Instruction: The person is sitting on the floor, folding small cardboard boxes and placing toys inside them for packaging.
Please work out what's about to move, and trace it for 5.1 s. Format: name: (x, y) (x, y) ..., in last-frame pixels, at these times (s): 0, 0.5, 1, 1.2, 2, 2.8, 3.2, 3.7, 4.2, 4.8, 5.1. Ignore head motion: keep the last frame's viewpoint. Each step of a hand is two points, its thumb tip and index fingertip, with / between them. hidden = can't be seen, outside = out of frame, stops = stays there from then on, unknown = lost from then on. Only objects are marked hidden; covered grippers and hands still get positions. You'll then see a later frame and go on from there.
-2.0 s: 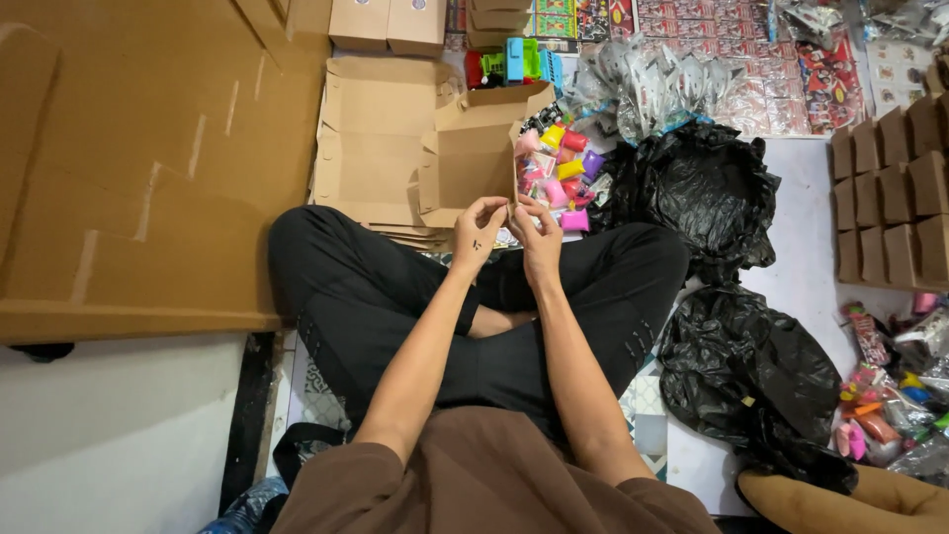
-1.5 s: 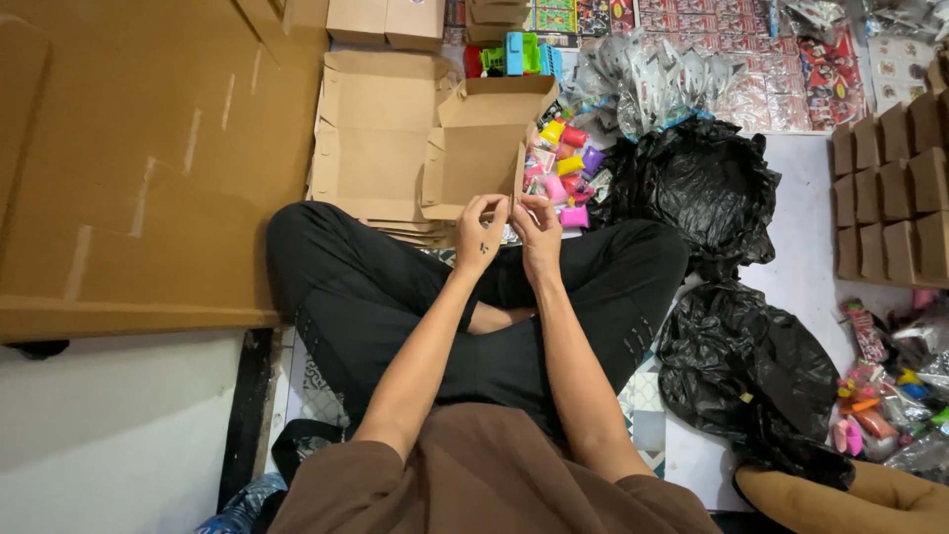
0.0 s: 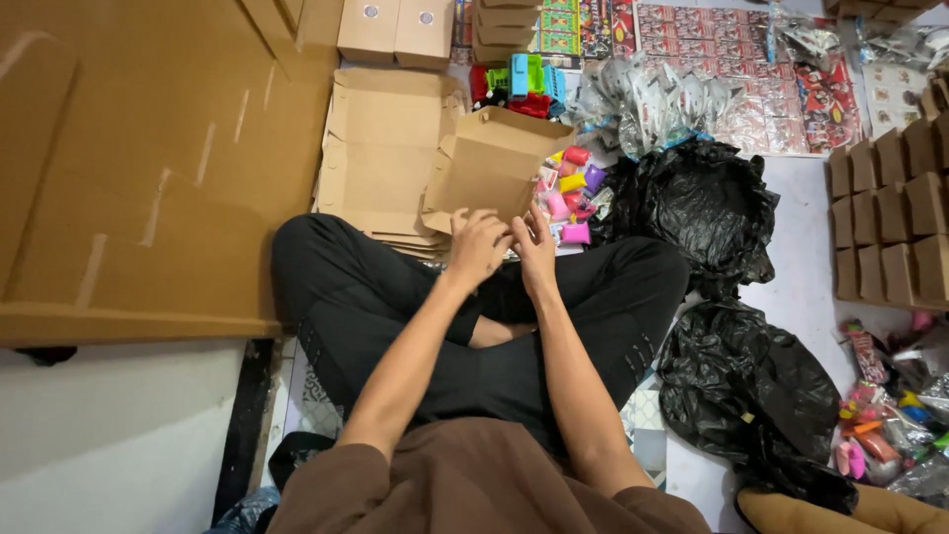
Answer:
brown cardboard clamshell box: (492, 169) (521, 125) (515, 166) (518, 166) (524, 165) (526, 168) (528, 165) stops
left hand: (513, 237)/(507, 236) (459, 182)/(443, 157) (458, 196)/(450, 183) (465, 197)/(455, 193) (473, 207)/(464, 202) (483, 214)/(474, 210) (485, 211)/(479, 211) (482, 210)/(481, 212) (488, 214)/(484, 212) (489, 214)/(481, 217) (493, 214)/(488, 220)
right hand: (515, 220)/(532, 199) (569, 186)/(575, 166) (542, 193)/(585, 167) (490, 220)/(501, 204) (491, 219)/(488, 212) stops

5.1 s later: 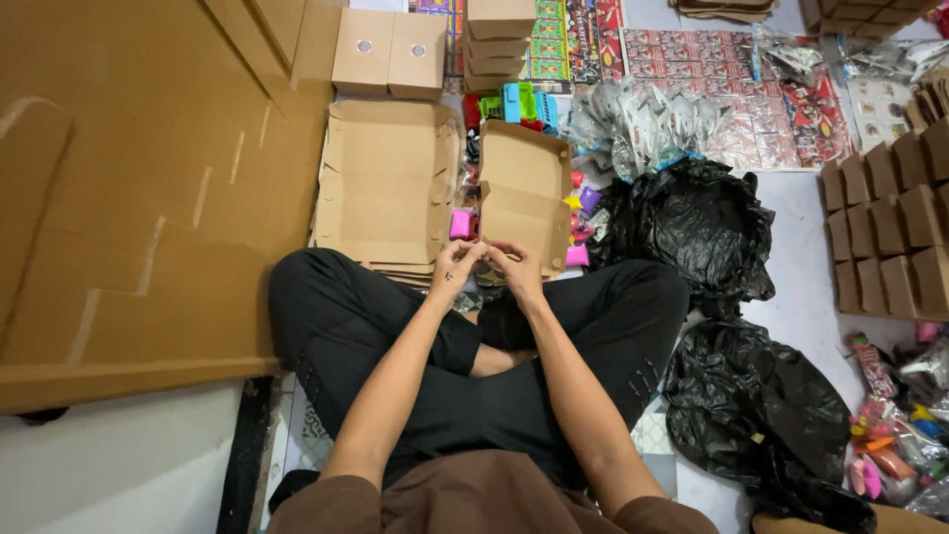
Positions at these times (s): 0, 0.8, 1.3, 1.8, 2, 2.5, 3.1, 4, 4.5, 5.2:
brown cardboard clamshell box: (525, 194) (525, 196) (523, 196) (525, 196) (526, 197) (519, 203) (503, 202) (488, 207) (479, 220) (486, 208)
left hand: (488, 245)/(485, 251) (489, 250)/(485, 253) (483, 249)/(483, 249) (480, 244)/(475, 242) (481, 250)/(477, 236) (480, 246)/(473, 236) (470, 232)/(467, 233) (466, 231)/(456, 217) (443, 228)/(431, 204) (447, 217)/(409, 185)
right hand: (484, 251)/(491, 242) (487, 251)/(490, 243) (482, 256)/(487, 246) (482, 256)/(486, 247) (482, 257)/(484, 245) (479, 255)/(484, 245) (472, 260)/(479, 263) (458, 274)/(461, 273) (533, 219)/(562, 188) (530, 227)/(536, 200)

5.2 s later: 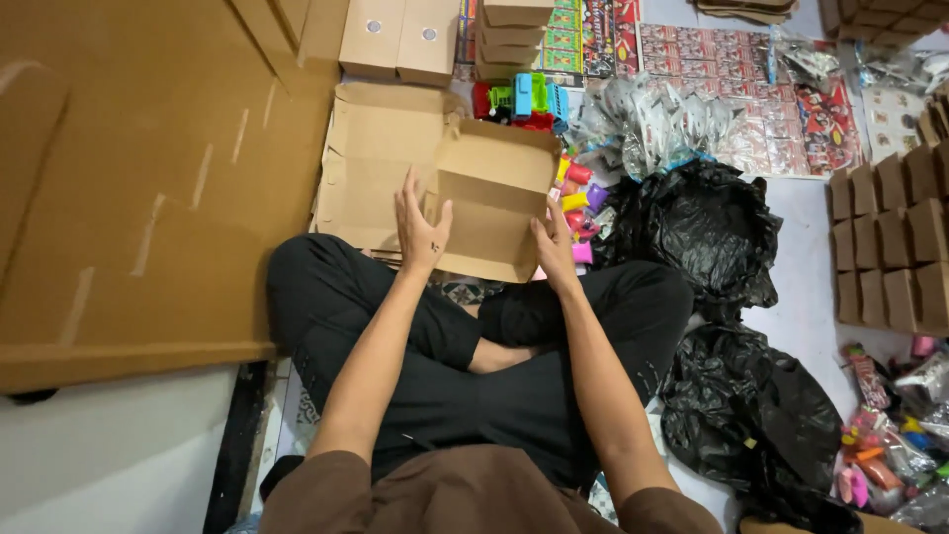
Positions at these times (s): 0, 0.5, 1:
brown cardboard clamshell box: (491, 197) (479, 219) (477, 215)
left hand: (451, 204)/(414, 169) (473, 220)/(477, 195) (464, 220)/(486, 204)
right hand: (535, 220)/(542, 192) (511, 229)/(516, 200) (522, 222)/(513, 212)

